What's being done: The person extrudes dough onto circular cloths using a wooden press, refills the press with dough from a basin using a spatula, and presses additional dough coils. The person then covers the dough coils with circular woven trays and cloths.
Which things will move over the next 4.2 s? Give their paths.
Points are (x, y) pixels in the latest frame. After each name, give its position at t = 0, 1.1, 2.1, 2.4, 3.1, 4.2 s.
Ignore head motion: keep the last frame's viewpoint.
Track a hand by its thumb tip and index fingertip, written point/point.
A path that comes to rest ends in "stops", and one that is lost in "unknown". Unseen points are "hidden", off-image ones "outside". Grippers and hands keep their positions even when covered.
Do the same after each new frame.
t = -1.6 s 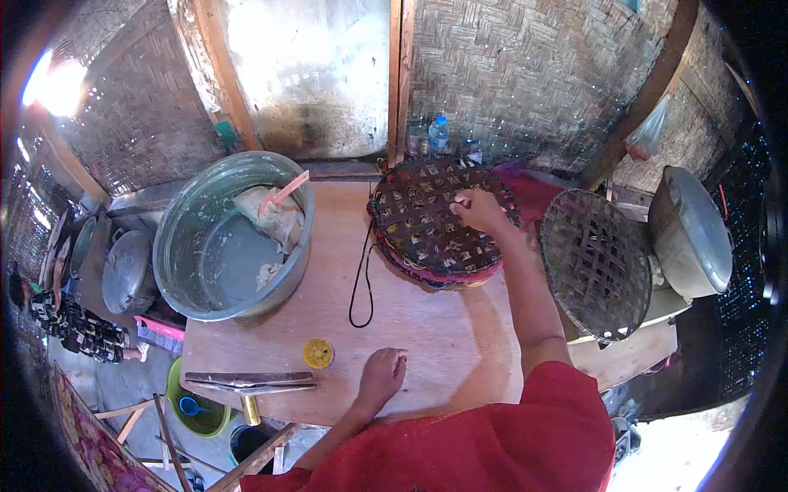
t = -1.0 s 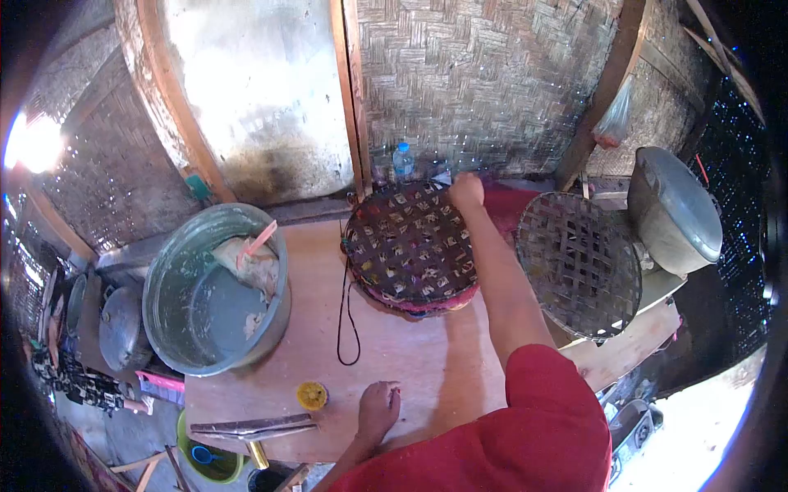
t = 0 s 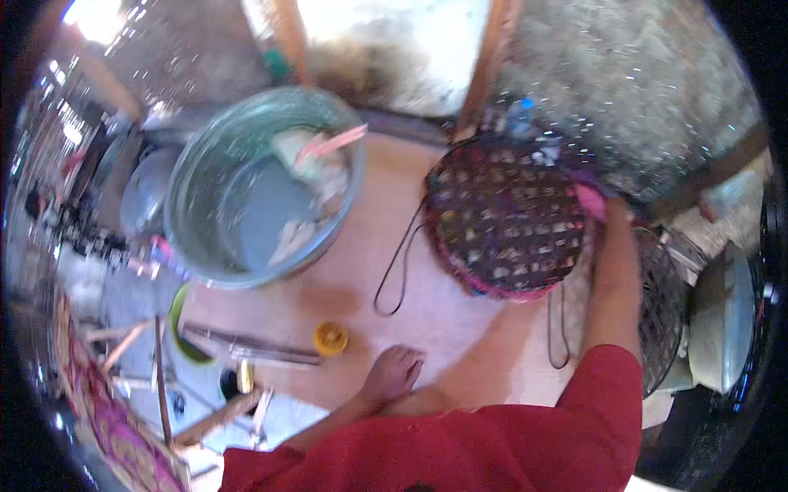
small yellow round mold: (330, 337) (330, 337) (450, 353) (527, 331) (568, 295) hidden
pink round cloth with printed lettering: (591, 200) (494, 332) (427, 353) stops
red round cloth: hidden (542, 459) (499, 404) stops
left hand: (421, 364)/(421, 357) (342, 358)/(325, 334) (464, 388)/(475, 354) (504, 254)/(508, 225) (502, 204)/(506, 172) (492, 209)/(498, 183)
right hand: (607, 207)/(608, 209) (587, 385)/(588, 355) (483, 356)/(474, 342) (537, 335)/(531, 329) (576, 302)/(577, 300) (572, 317)/(574, 312)

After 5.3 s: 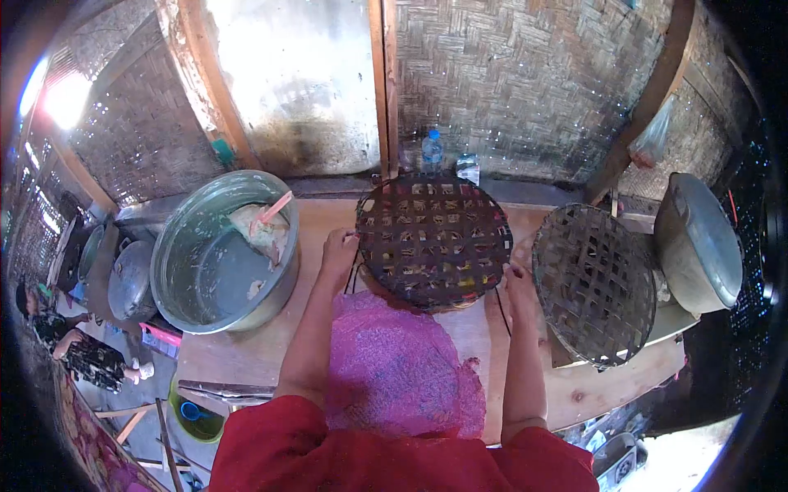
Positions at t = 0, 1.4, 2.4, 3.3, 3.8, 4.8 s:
pink round cloth with printed lettering: (394, 369) (394, 369) (394, 369) (384, 371) (385, 381) (326, 394)
red round cloth: (470, 400) (470, 400) (470, 400) hidden hidden (365, 465)
left hand: (353, 238)/(353, 234) (367, 237)/(360, 226) (361, 255)/(363, 248) (344, 346)/(345, 327) (310, 362)/(291, 338) (260, 403)/(255, 404)
right hand: (503, 267)/(505, 269) (505, 266)/(502, 262) (502, 269)/(501, 272) (462, 388)/(474, 369) (468, 413)/(480, 406) (589, 410)/(594, 398)

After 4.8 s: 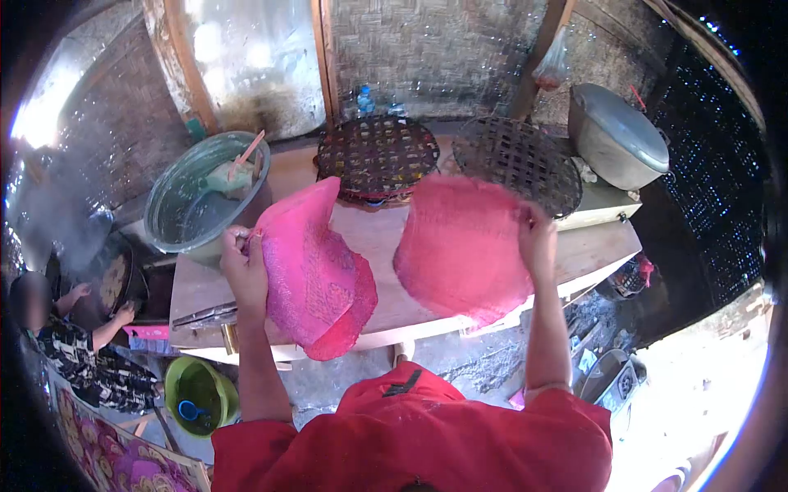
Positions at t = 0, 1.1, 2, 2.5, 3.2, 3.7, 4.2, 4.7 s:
pink round cloth with printed lettering: (305, 264) (483, 128) (522, 175) (526, 176) (415, 243) (405, 236) (399, 263) (419, 275)
red round cloth: (348, 314) (476, 238) (476, 238) (476, 238) (420, 317) (410, 288) (293, 217) (487, 111)
thin salmon-pink round cloth: (465, 250) (546, 176) (565, 207) stops
left hand: (255, 235)/(250, 237) (461, 70)/(466, 77) (454, 167)/(444, 160) (451, 222)/(443, 210) (353, 255)/(350, 252) (331, 262)/(323, 257) (228, 246)/(226, 241) (513, 123)/(509, 114)
right hand: (523, 216)/(522, 205) (569, 138)/(571, 122) (552, 195)/(551, 185) (552, 193)/(550, 187) (452, 287)/(440, 283) (464, 253)/(455, 246) (446, 304)/(435, 291) (450, 314)/(429, 286)

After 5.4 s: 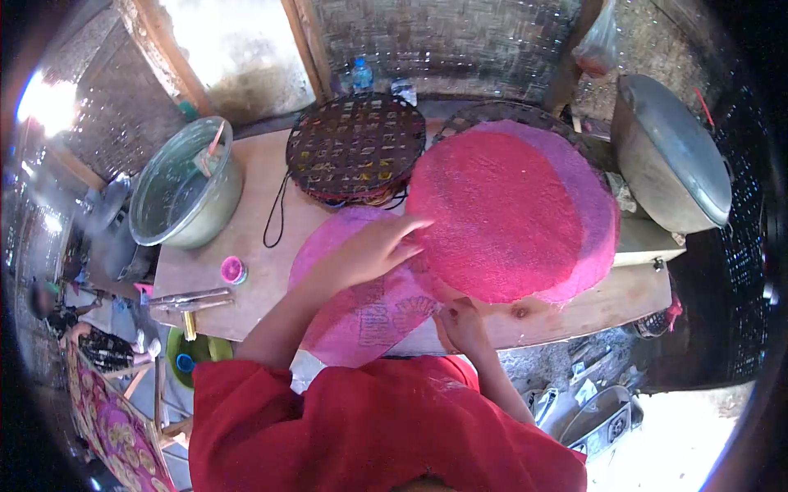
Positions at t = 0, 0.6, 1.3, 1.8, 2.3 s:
pink round cloth with printed lettering: (363, 295) (345, 285) (332, 291) stops
left hand: (418, 255)/(426, 223) (340, 308)/(326, 277) (328, 319)/(301, 293) (327, 308)/(298, 282) (354, 313)/(332, 280)
right hand: (438, 311)/(440, 315) (406, 303)/(414, 284) (398, 274)/(402, 253) (459, 266)/(441, 267) (407, 298)/(416, 278)

